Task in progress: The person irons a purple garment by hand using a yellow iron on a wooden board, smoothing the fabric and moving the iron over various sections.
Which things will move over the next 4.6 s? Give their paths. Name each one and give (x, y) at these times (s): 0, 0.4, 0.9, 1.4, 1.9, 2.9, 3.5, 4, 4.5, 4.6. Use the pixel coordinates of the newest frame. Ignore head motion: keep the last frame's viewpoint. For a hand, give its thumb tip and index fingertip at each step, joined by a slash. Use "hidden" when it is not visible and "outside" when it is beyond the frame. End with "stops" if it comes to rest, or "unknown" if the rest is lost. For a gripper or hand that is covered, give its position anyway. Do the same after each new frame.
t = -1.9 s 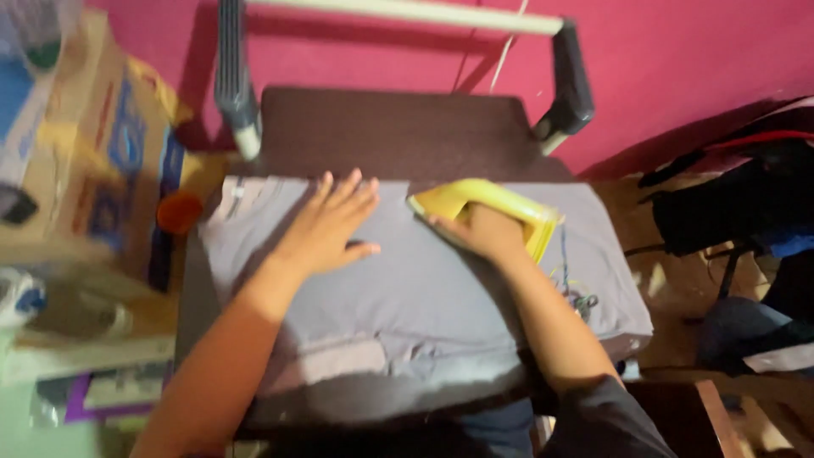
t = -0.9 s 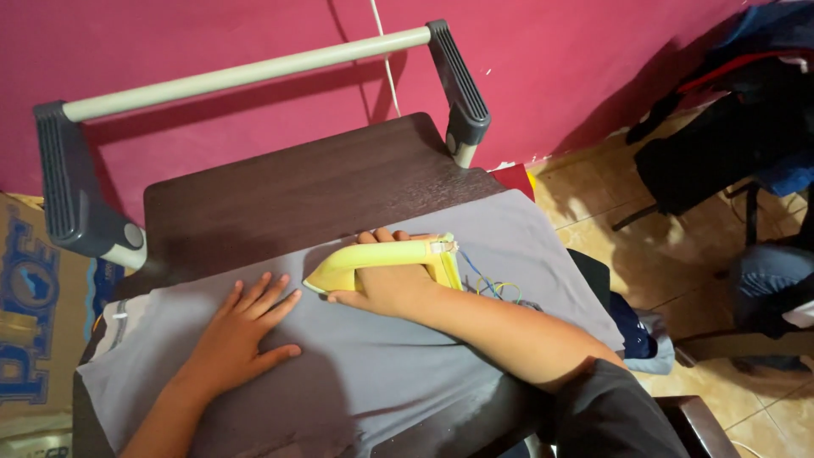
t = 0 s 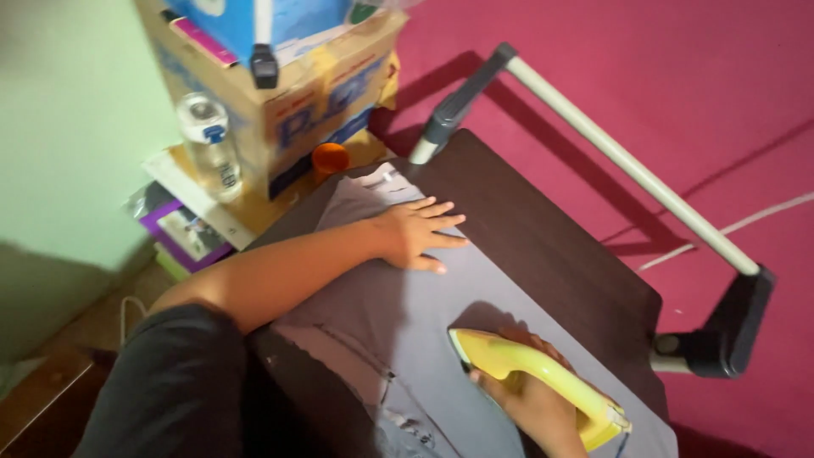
yellow clothes iron: (539, 380) (537, 376) (531, 365) (534, 377) (475, 344) (496, 276) (610, 385) (664, 457) (667, 451) outside
left hand: (442, 270)/(466, 242) (445, 256)/(467, 242) (429, 221)/(443, 199) (419, 200)/(381, 164) (419, 187)/(383, 171) (434, 203)/(447, 187) (431, 270)/(444, 215) (428, 289)/(451, 240) (430, 298)/(455, 244) (432, 298)/(456, 244)
right hand: (475, 375)/(503, 325) (478, 374)/(503, 329) (476, 368)/(510, 329) (472, 355)/(513, 338) (418, 328)/(458, 302) (436, 247)/(474, 238) (563, 331)/(588, 357) (625, 387)/(650, 423) (626, 385)/(652, 420) (611, 394)/(634, 425)

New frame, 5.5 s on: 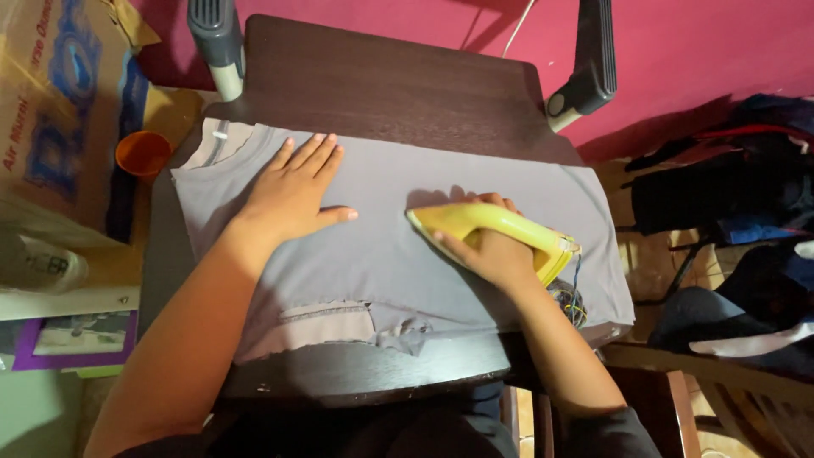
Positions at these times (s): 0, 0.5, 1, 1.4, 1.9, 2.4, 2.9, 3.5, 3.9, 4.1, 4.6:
yellow clothes iron: (493, 234) (459, 195) (460, 199) (457, 197) (468, 213) (443, 216) (443, 254) (552, 259) (553, 264) stops
left hand: (352, 215)/(338, 152) (341, 205)/(334, 155) (338, 213)/(334, 158) (337, 201)/(333, 147) (316, 173)/(331, 149) (306, 173)/(326, 147) (310, 167)/(328, 141) (312, 174)/(328, 147) (328, 182)/(330, 145) (337, 189)/(330, 141) (339, 280)/(343, 230)
right hand: (437, 245)/(462, 211) (404, 209)/(430, 179) (405, 214)/(429, 182) (407, 236)/(413, 196) (423, 255)/(412, 218) (386, 249)/(385, 207) (377, 270)/(396, 232) (495, 239)/(528, 255) (505, 244)/(533, 265) (503, 240)/(523, 262) (502, 244)/(517, 239)

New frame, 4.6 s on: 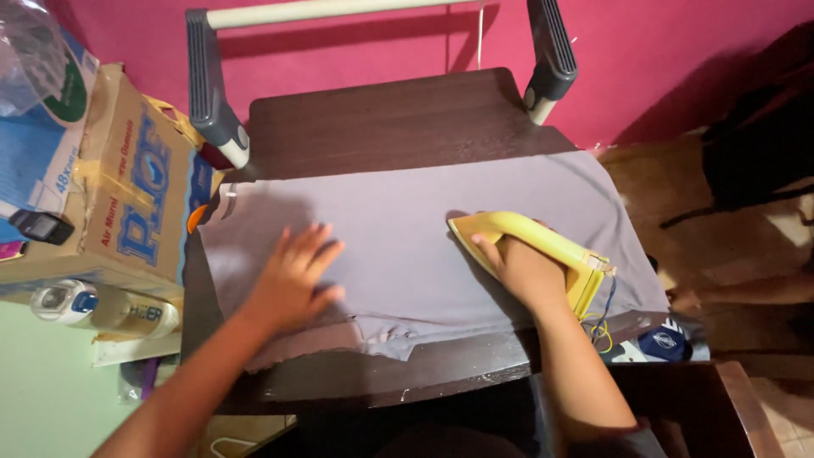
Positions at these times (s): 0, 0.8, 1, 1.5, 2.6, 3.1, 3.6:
yellow clothes iron: (532, 252) (523, 240) (499, 240) (333, 244) (614, 229) (635, 223) (490, 247)
left hand: (339, 292)/(336, 247) (309, 340)/(290, 273) (306, 324)/(278, 268) (285, 354)/(238, 281) (302, 329)/(265, 274) (299, 329)/(265, 274) (295, 347)/(270, 290)
right hand: (469, 234)/(496, 228) (458, 253)/(490, 230) (438, 270)/(480, 245) (288, 291)/(301, 239) (543, 222)/(590, 220) (564, 207)/(611, 208) (433, 277)/(475, 260)

